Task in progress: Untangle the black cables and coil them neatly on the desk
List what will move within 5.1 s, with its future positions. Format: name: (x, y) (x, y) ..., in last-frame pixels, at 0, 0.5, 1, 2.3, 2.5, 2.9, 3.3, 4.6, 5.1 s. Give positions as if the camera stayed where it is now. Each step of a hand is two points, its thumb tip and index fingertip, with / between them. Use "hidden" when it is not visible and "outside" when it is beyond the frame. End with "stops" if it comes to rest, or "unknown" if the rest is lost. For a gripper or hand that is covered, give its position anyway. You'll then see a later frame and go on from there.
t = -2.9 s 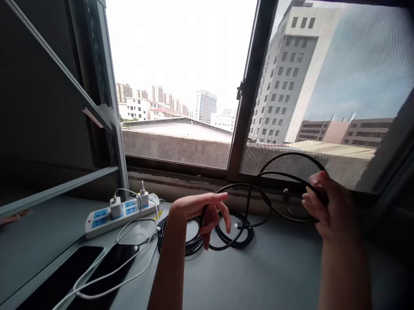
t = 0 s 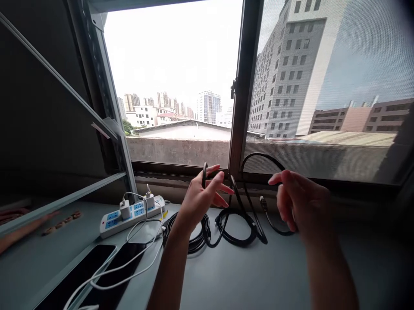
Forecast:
black HDMI cable: (243, 196) (239, 180) (243, 185) (232, 194) (234, 183) (232, 179) (236, 197) (262, 204) (264, 183)
left hand: (225, 174)/(223, 170) (209, 168)/(204, 155) (219, 165)/(221, 173) (192, 159)/(193, 196) (152, 156)/(161, 202) (192, 162)/(187, 208) (251, 187)/(234, 227) (236, 180)/(229, 205) (242, 186)/(245, 205)
right hand: (280, 171)/(268, 185) (307, 173)/(299, 169) (302, 173)/(315, 207) (315, 167)/(294, 166) (315, 172)/(298, 165) (261, 175)/(247, 172) (246, 181)/(229, 193) (263, 188)/(266, 186) unknown

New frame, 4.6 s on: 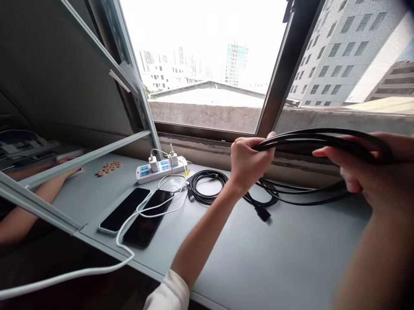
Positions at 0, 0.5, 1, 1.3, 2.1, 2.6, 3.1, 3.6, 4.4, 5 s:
black HDMI cable: (314, 165) (321, 140) (339, 134) (365, 130) (290, 136) (271, 141) (275, 161) (274, 144) (274, 137) (274, 146)
left hand: (280, 135)/(265, 163) (283, 145)/(283, 166) (278, 160)/(279, 180) (288, 166)/(288, 185) (281, 124)/(270, 133) (279, 135)/(245, 151) (286, 128)/(250, 151) (263, 109)/(238, 152) (247, 103)/(231, 141) (246, 116)/(235, 143)

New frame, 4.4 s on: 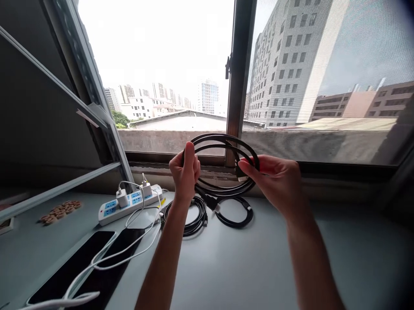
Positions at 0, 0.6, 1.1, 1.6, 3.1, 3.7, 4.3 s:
black HDMI cable: (220, 166) (227, 171) (228, 189) (238, 202) (233, 213) stops
left hand: (192, 144)/(189, 172) (203, 148)/(199, 171) (218, 169)/(204, 185) (236, 210)/(230, 211) (243, 235)/(240, 228) (242, 232)/(239, 223) (241, 231)/(244, 226)
right hand: (239, 165)/(241, 169) (241, 181)/(242, 143) (246, 171)/(237, 158) (253, 188)/(248, 177) (249, 208)/(247, 208) (253, 201)/(251, 206) (257, 202)/(257, 206)

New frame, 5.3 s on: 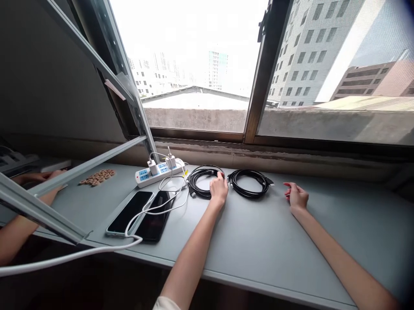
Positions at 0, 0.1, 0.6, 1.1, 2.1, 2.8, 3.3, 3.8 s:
black HDMI cable: (206, 181) (206, 181) (206, 182) (201, 171) (231, 176) (235, 245) (250, 211) (244, 138)
left hand: (225, 179)/(223, 176) (226, 181)/(223, 177) (223, 185)/(225, 176) (219, 171)/(220, 164) (232, 172)/(224, 173) (240, 273)/(240, 273) (263, 177)/(262, 191) (284, 108)/(288, 128)

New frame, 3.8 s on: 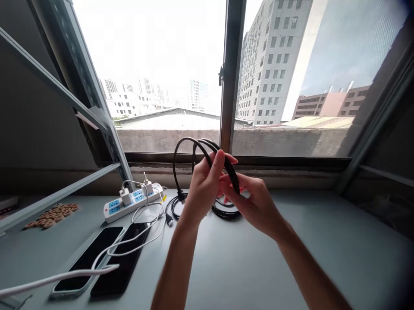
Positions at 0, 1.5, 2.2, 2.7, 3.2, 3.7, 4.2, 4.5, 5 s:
black HDMI cable: (206, 171) (218, 169) (203, 167) (161, 170) (176, 174) (214, 178) (222, 161) (211, 159) (209, 157)
left hand: (225, 151)/(235, 164) (173, 145)/(183, 166) (206, 149)/(205, 162) (155, 137)/(168, 160) (164, 140)/(167, 164) (177, 151)/(180, 167) (182, 146)/(193, 158) (177, 148)/(187, 154) (179, 149)/(185, 164)
right hand: (223, 185)/(216, 187) (266, 146)/(258, 144) (199, 177)/(195, 171) (201, 191)/(212, 209) (228, 149)/(224, 161) unknown

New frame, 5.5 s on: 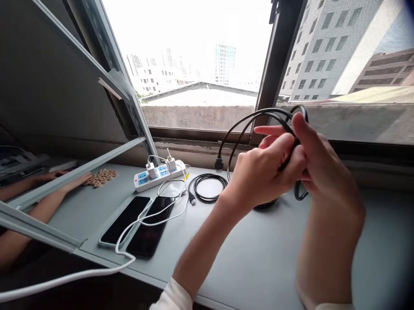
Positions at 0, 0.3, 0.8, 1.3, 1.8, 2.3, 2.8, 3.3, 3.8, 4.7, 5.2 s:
black HDMI cable: (268, 146) (279, 157) (269, 145) (264, 144) (272, 128) (277, 112) (269, 131) (259, 143) (257, 152) (259, 152) (272, 157)
left hand: (302, 149)/(298, 158) (278, 143)/(274, 138) (233, 127)/(233, 144) (234, 124)/(225, 152) (260, 145)/(267, 169) (236, 112)/(236, 134) (238, 122)/(235, 135) (239, 122)/(234, 139) (232, 121)/(234, 137) (261, 124)/(256, 147) (266, 134)/(252, 132)
right hand: (286, 119)/(261, 136) (279, 136)/(288, 151) (290, 127)/(291, 144) (286, 126)/(305, 156) (322, 127)/(336, 174) (312, 107)/(310, 117) (295, 119)/(329, 75) (289, 119)/(298, 90) (283, 121)/(272, 108) (273, 128)/(274, 142) (280, 132)/(289, 160)

